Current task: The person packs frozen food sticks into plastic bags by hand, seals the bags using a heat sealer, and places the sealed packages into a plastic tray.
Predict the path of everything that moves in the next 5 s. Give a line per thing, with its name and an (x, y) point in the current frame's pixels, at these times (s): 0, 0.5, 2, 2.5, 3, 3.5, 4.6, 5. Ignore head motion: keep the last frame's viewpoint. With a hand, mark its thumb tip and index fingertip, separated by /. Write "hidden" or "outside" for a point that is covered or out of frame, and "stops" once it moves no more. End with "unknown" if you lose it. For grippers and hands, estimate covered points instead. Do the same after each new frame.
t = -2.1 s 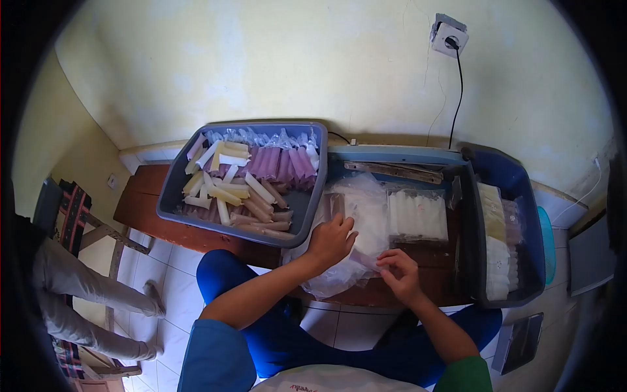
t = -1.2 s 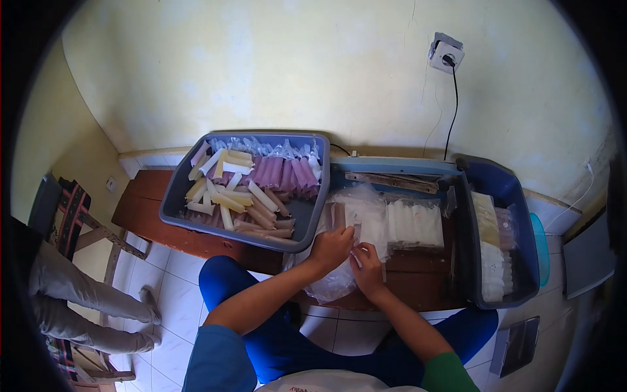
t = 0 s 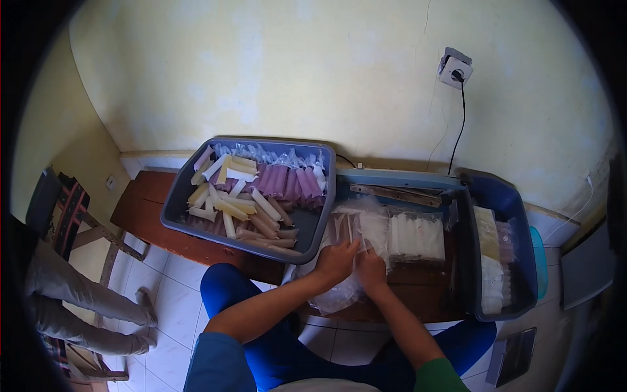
left hand: (347, 257)/(356, 243) (342, 260)/(354, 232) (342, 261)/(350, 232) (339, 263)/(349, 232) (338, 285)/(338, 254) (236, 228)/(231, 218) (204, 178)/(193, 167) (204, 176)/(196, 168)
right hand: (360, 256)/(360, 255) (348, 258)/(351, 258) (347, 255)/(351, 239) (357, 251)/(355, 233) (349, 263)/(349, 259) (260, 224)/(261, 222) (205, 167)/(197, 160) (206, 171)/(201, 166)

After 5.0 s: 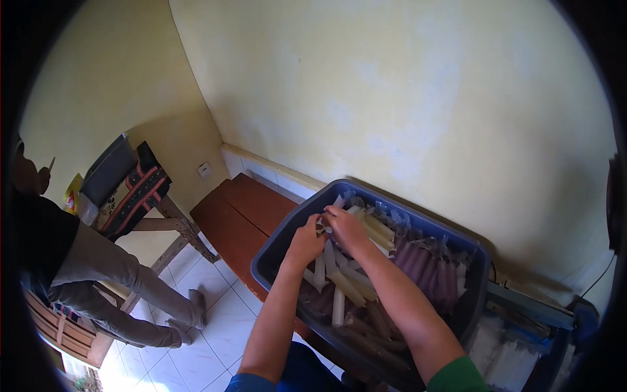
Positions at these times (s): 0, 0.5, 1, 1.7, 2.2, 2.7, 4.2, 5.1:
pale pink frozen stick: (332, 211) (375, 257) (497, 382) outside outside (476, 365) (477, 349) (477, 349)
left hand: (326, 233)/(317, 216) (383, 263)/(374, 250) (479, 390)/(486, 371) (463, 382)/(465, 380) (475, 382)/(475, 380) (474, 383)/(474, 380) outside (383, 317)/(390, 309)
right hand: (330, 225)/(325, 216) (394, 268)/(378, 256) (488, 387)/(492, 379) outside outside (459, 374)/(463, 367) outside (396, 340)/(384, 324)

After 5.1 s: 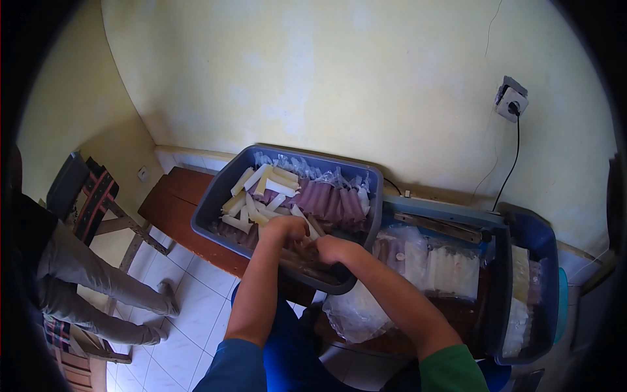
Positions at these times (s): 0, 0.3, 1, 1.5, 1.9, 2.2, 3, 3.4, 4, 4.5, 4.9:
light brown frozen stick: hidden (311, 232) (410, 254) (427, 320) (413, 297) (406, 288) (414, 268) (411, 265) stops
left hand: (299, 240)/(307, 236) (304, 236)/(312, 233) (397, 259)/(406, 243) (396, 291)/(402, 283) (404, 278)/(403, 277) (403, 278)/(403, 277) (402, 283)/(401, 283) (401, 286)/(400, 283) (401, 285)/(400, 283) (400, 285)/(401, 284) (401, 294)/(403, 291)
right hand: (317, 259)/(305, 248) (317, 238)/(312, 229) (412, 257)/(419, 249) (429, 323)/(436, 320) (401, 310)/(404, 304) (393, 298)/(396, 292) (401, 287)/(403, 281) (394, 284)/(397, 280) (400, 279)/(413, 259) (403, 275)/(414, 263) (397, 285)/(401, 272)

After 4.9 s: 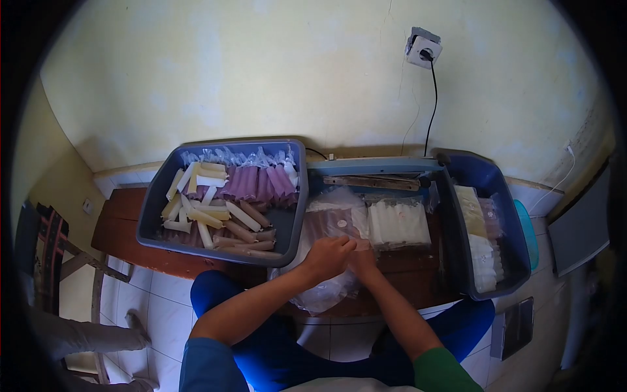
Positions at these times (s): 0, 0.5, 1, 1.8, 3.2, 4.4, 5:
brown frozen stick: (255, 214) (255, 214) (255, 214) (255, 214) (259, 215) (273, 177) (385, 252)
left hand: (347, 253)/(348, 249) (348, 253)/(349, 248) (344, 258)/(351, 252) (346, 261)/(352, 253) (251, 222)/(252, 218) (269, 181)/(269, 169) (362, 271)/(360, 253)
right hand: (346, 247)/(346, 235) (344, 245)/(350, 225) (346, 247)/(350, 240) (343, 260)/(346, 252) (267, 222)/(265, 220) (273, 179)/(270, 169) (397, 258)/(401, 250)

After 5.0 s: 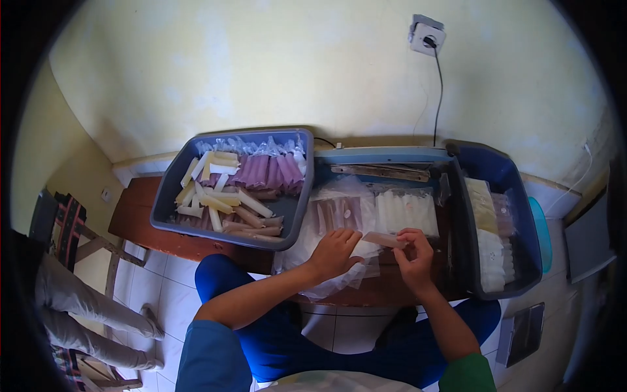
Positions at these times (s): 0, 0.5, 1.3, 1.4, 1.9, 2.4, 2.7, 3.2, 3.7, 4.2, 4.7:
brown frozen stick: (385, 240) (374, 258) (368, 234) (369, 233) (369, 235) (368, 229) stops
left hand: (363, 259)/(361, 240) (359, 237)/(356, 235) (348, 246)/(356, 235) (348, 248)/(358, 235) (338, 250)/(352, 237) (336, 252)/(342, 234) (327, 254)/(336, 243) (322, 256)/(327, 250) (323, 263)/(331, 254) (326, 266)/(333, 254) (330, 272)/(342, 245)
right hand: (398, 248)/(401, 239) (375, 268)/(377, 260) (367, 257)/(368, 251) (373, 255)/(374, 246) (369, 258)/(372, 253) (368, 251)/(371, 238) (368, 248)/(373, 231) (364, 252)/(372, 225) (362, 253)/(370, 232) (360, 252)/(367, 235) (360, 266)/(371, 238)

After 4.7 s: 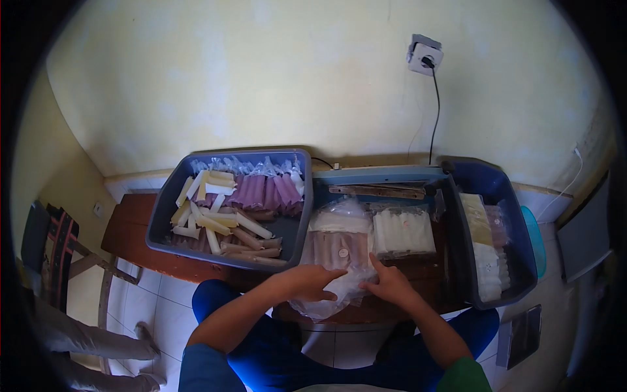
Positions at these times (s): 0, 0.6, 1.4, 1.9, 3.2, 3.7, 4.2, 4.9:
tan frozen stick: hidden hidden hidden (266, 250) (324, 215) (383, 268) (391, 272) (386, 272)
left hand: (333, 293)/(344, 266) (264, 239)/(266, 234) (259, 249)/(258, 245) (260, 246)/(257, 243) (310, 223)/(310, 198) (353, 277)/(355, 260) (353, 277)/(358, 265) (349, 276)/(350, 269)
right hand: (362, 285)/(371, 257) (280, 237)/(275, 233) (279, 256)/(276, 253) (274, 250)/(273, 249) (337, 228)/(334, 212) (399, 270)/(398, 261) (406, 272)/(406, 264) (401, 273)/(400, 266)

